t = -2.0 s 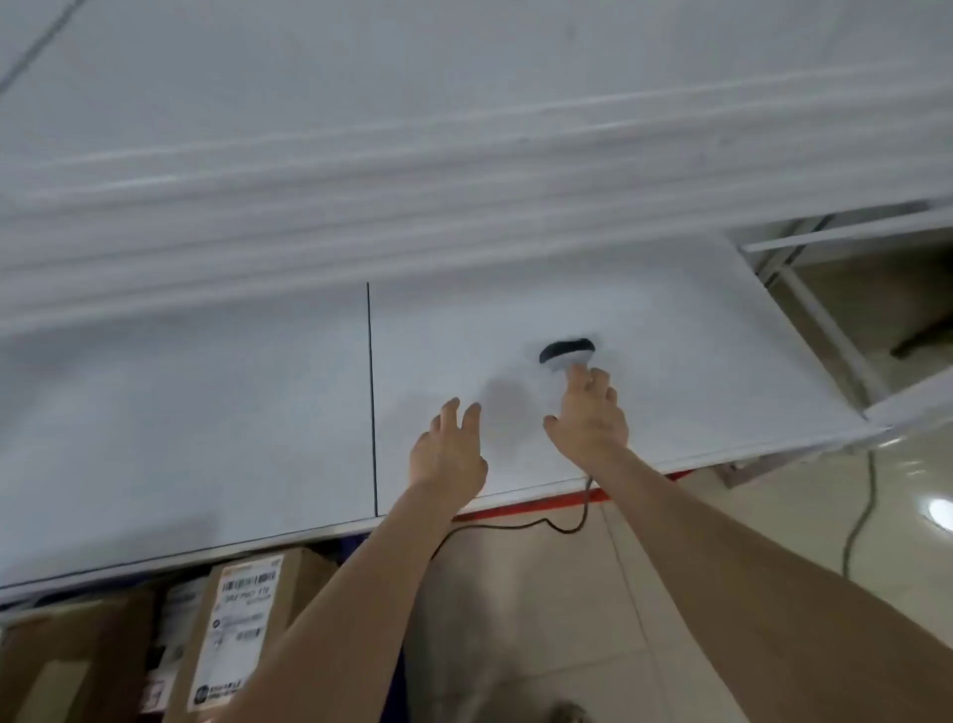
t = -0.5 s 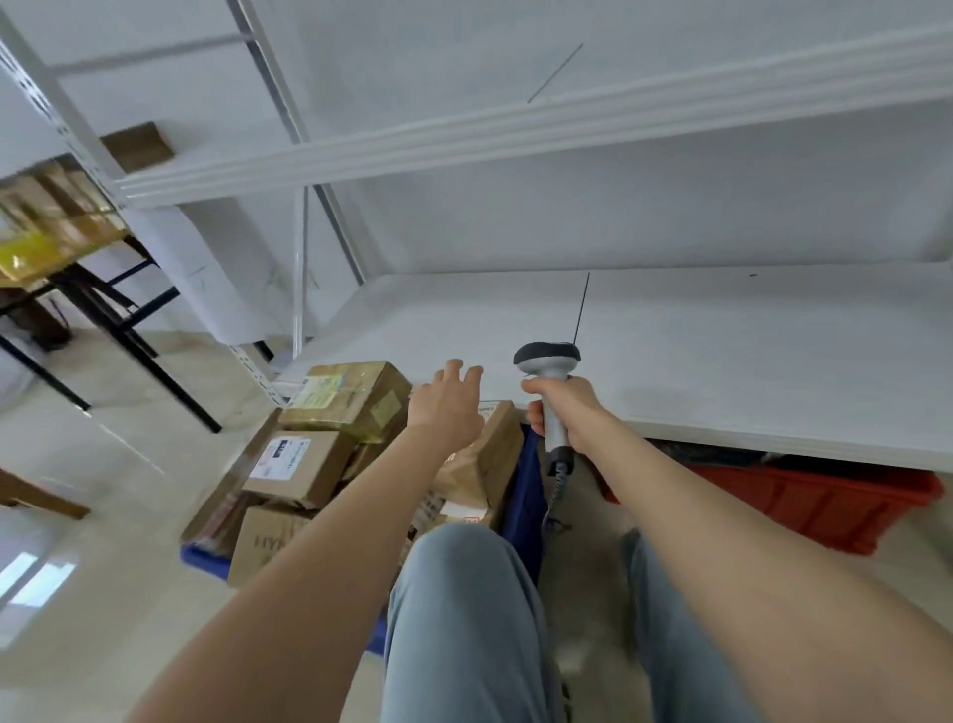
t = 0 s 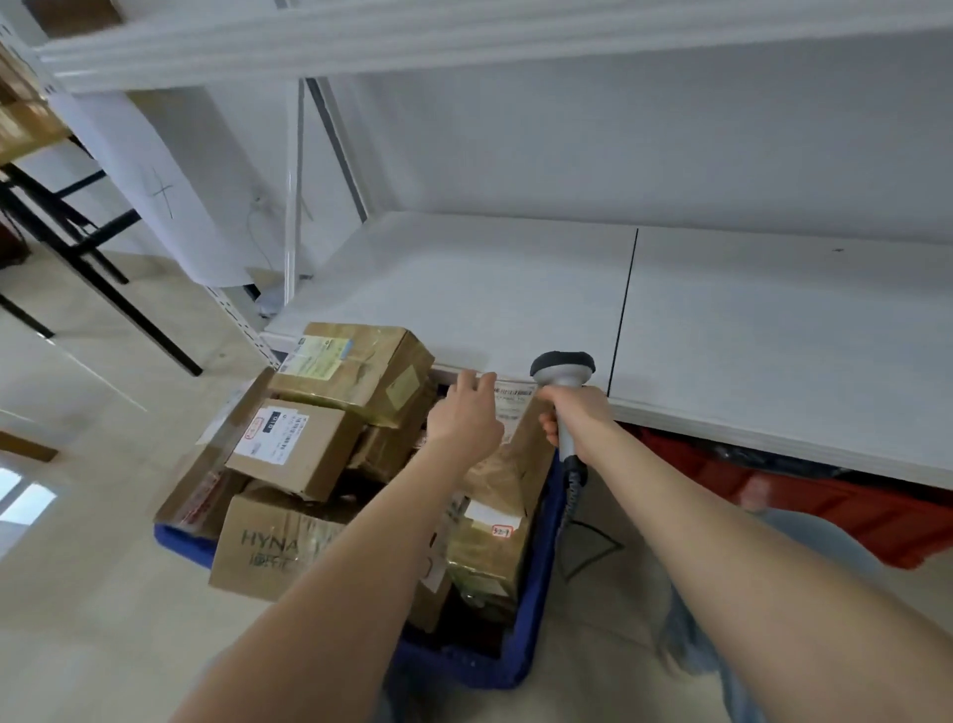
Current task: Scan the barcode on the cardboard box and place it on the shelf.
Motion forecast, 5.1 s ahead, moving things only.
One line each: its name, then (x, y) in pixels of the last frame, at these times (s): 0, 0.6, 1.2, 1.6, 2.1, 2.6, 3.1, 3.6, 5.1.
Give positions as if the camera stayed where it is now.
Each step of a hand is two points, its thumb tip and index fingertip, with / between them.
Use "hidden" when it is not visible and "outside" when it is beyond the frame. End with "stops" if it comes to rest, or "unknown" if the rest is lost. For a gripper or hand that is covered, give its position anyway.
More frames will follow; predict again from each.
gray and black barcode scanner: (564, 391) (540, 371) (570, 398) (602, 359) (597, 358) (569, 431) (571, 446) (570, 443) outside
small cardboard box with white label and red sticker: (509, 440) (494, 439) (506, 421) (518, 372) (504, 370) (507, 394) (506, 394) (504, 386) outside
left hand: (490, 417)/(488, 372) (462, 410)/(442, 387) (481, 407)/(477, 411) (496, 370)/(483, 378) (480, 388)/(483, 379) (486, 412)/(490, 387) (483, 409)/(485, 387) (484, 401)/(478, 379) outside
right hand: (536, 394)/(540, 407) (513, 386)/(522, 385) (539, 408)/(545, 406) (565, 371)/(574, 363) (564, 375)/(569, 375) (529, 437)/(533, 460) (533, 458)/(532, 484) (530, 456)/(532, 481) outside

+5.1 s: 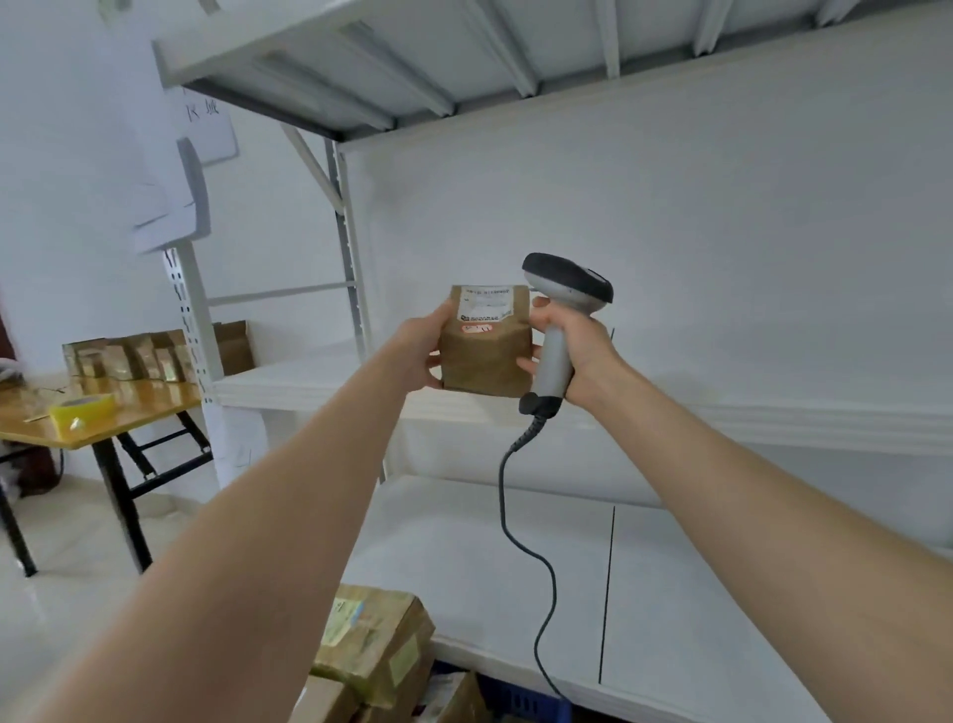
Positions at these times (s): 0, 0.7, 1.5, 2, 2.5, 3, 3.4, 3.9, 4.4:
gray and black barcode scanner: (561, 313) (568, 341) (477, 538) (433, 581) (441, 596) (471, 617) (508, 589) (559, 640) (543, 681)
small cardboard box with white label and red sticker: (487, 340) (498, 347) (494, 362) stops
taped cardboard box with yellow label: (372, 638) (372, 638) (372, 638) (361, 628) (358, 615) (403, 609) (433, 592) (486, 630) (491, 658)
left hand: (462, 299)/(469, 327) (504, 388)/(512, 321) (391, 564)/(381, 514) (310, 628)/(290, 625) (312, 633)/(314, 637) (400, 616)/(377, 616) (414, 635)/(399, 613) (454, 654)/(455, 662) (463, 690)/(465, 676)
right hand: (524, 316)/(527, 309) (537, 346)/(547, 347) (456, 555)/(453, 556) (411, 596)/(422, 596) (421, 608)/(434, 605) (442, 635)/(457, 629) (479, 599)/(486, 595) (525, 652)/(532, 640) (510, 693)/(513, 706)

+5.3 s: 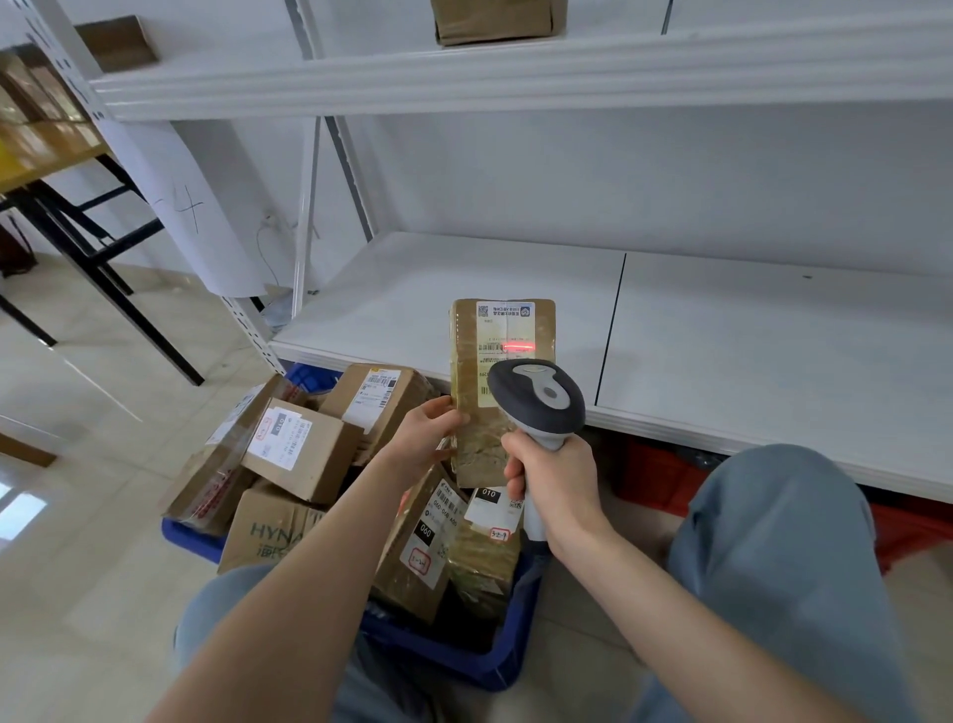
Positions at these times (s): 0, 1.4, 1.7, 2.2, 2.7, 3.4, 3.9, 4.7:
gray and black barcode scanner: (539, 425) (531, 420) (540, 371) (585, 164) outside outside outside (463, 282)
taped cardboard box with yellow label: (499, 391) (491, 385) (460, 357) (368, 85) outside outside outside outside
left hand: (473, 415)/(465, 401) (465, 415)/(466, 399) (431, 389)/(437, 377) (305, 158)/(332, 175) outside outside outside (375, 317)/(367, 262)
right hand: (506, 442)/(508, 457) (499, 440)/(498, 454) (504, 391)/(507, 403) (527, 203)/(538, 198) outside outside outside (439, 300)/(437, 300)

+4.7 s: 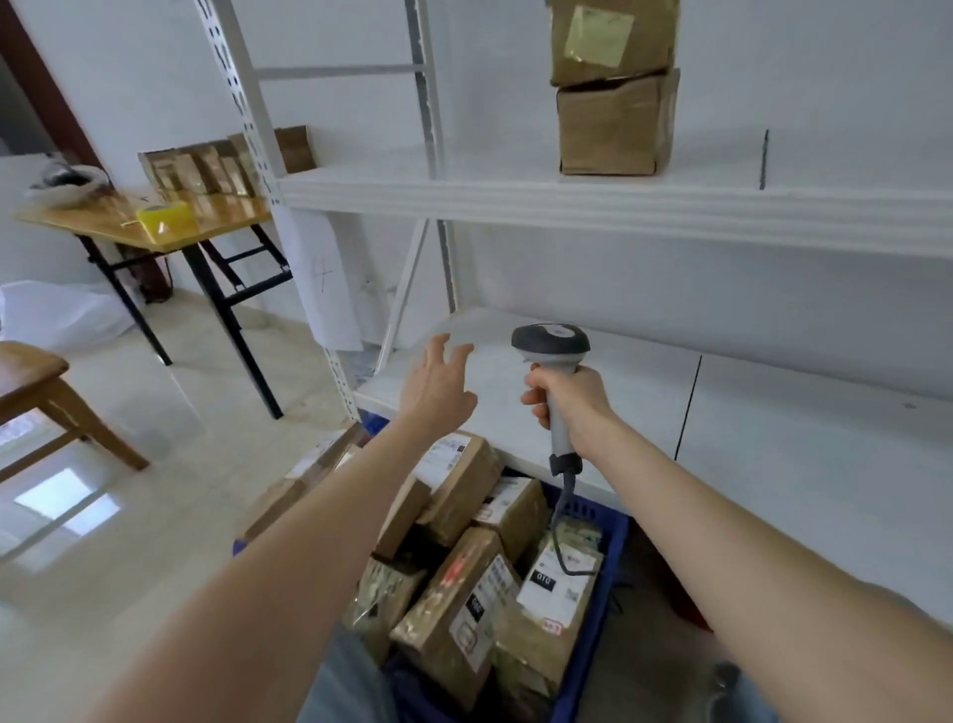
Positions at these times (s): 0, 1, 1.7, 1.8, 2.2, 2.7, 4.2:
gray and black barcode scanner: (554, 371) (433, 449) (562, 467) (581, 472) (615, 501) (604, 570) (621, 404)
flat cardboard box with white and black 010 label: (402, 514) (381, 467) (497, 452) (513, 456) (543, 460) (548, 469) (520, 347)
left hand: (467, 389)/(467, 341) (368, 477)/(357, 483) (470, 471)/(461, 471) (482, 473)/(474, 470) (501, 491)/(488, 474) (515, 512)/(507, 489) (471, 399)/(465, 377)
right hand: (530, 384)/(527, 384) (412, 460)/(430, 455) (531, 476)/(541, 474) (548, 481)/(558, 474) (586, 512)/(586, 516) (569, 578)/(571, 597) (583, 426)/(590, 422)

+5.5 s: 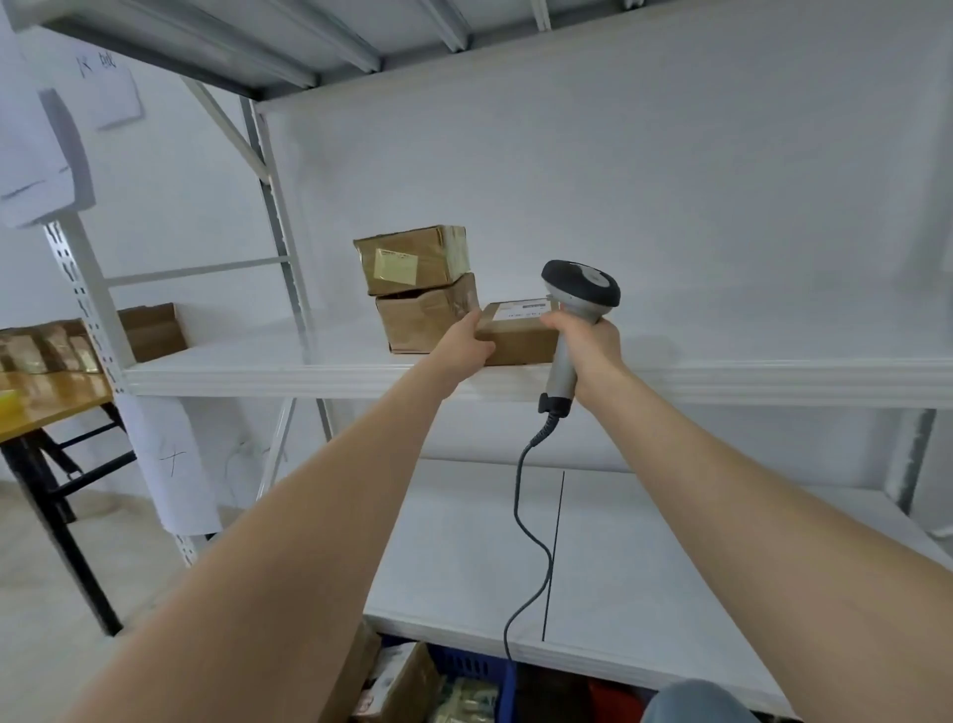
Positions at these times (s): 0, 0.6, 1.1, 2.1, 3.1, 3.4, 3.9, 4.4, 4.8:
gray and black barcode scanner: (575, 313) (462, 519) (381, 641) (407, 575) (479, 664) outside outside outside (498, 580)
wide square cardboard box with white label: (283, 686) (283, 686) (287, 681) (330, 606) (403, 693) (411, 696) (412, 697) (411, 690) (389, 583)
left hand: (487, 345)/(478, 309) (371, 551)/(358, 512) (299, 690)/(282, 659) (295, 585)/(286, 604) (363, 693)/(350, 669) (367, 702)/(354, 675) (370, 705)/(354, 677) (370, 694)/(354, 669) (328, 586)/(326, 579)
right hand: (542, 318)/(557, 322) (441, 538)/(442, 535) (356, 665)/(359, 667) (378, 592)/(380, 584) (450, 685)/(452, 683) outside outside outside (467, 605)/(472, 598)

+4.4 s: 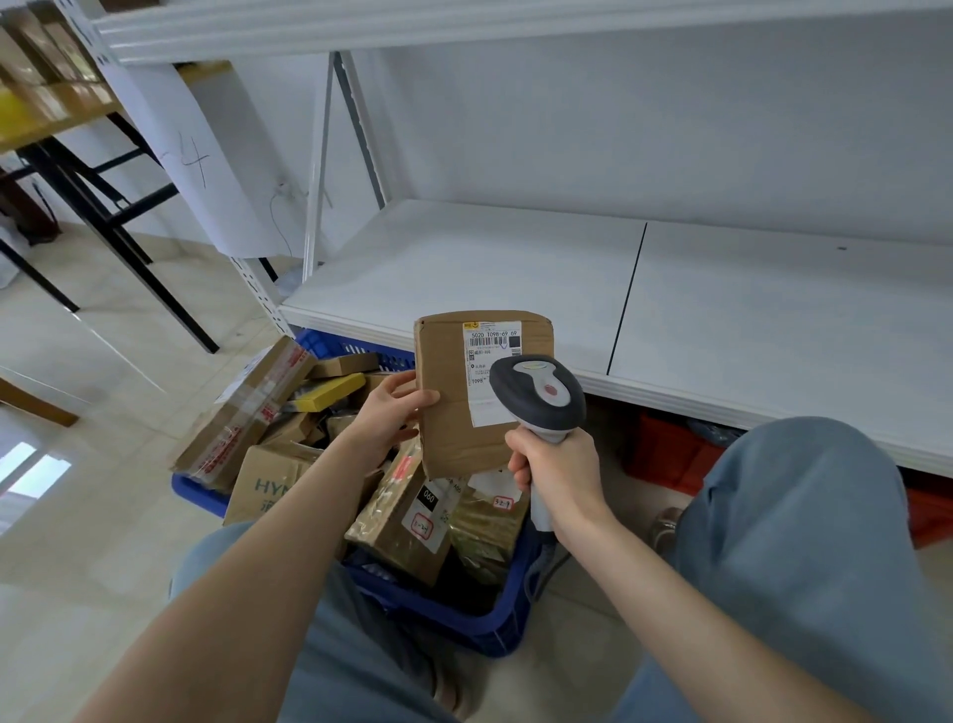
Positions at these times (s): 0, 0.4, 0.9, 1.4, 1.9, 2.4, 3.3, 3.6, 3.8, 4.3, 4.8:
gray and black barcode scanner: (541, 420) (603, 281) (694, 49) outside outside outside outside outside (623, 148) (524, 359) (503, 410)
wide square cardboard box with white label: (482, 392) (462, 284) outside hidden outside outside outside outside outside hidden hidden
left hand: (441, 393)/(424, 375) (391, 285)/(389, 284) outside outside outside outside outside (567, 6)/outside (492, 172)/(446, 97) (437, 379)/(409, 343) (442, 463)/(424, 448)
right hand: (511, 440)/(509, 452) (558, 308)/(567, 300) (605, 96)/(625, 68) outside outside outside outside outside (583, 175)/(579, 173) (499, 376)/(495, 379) (483, 419)/(482, 423)

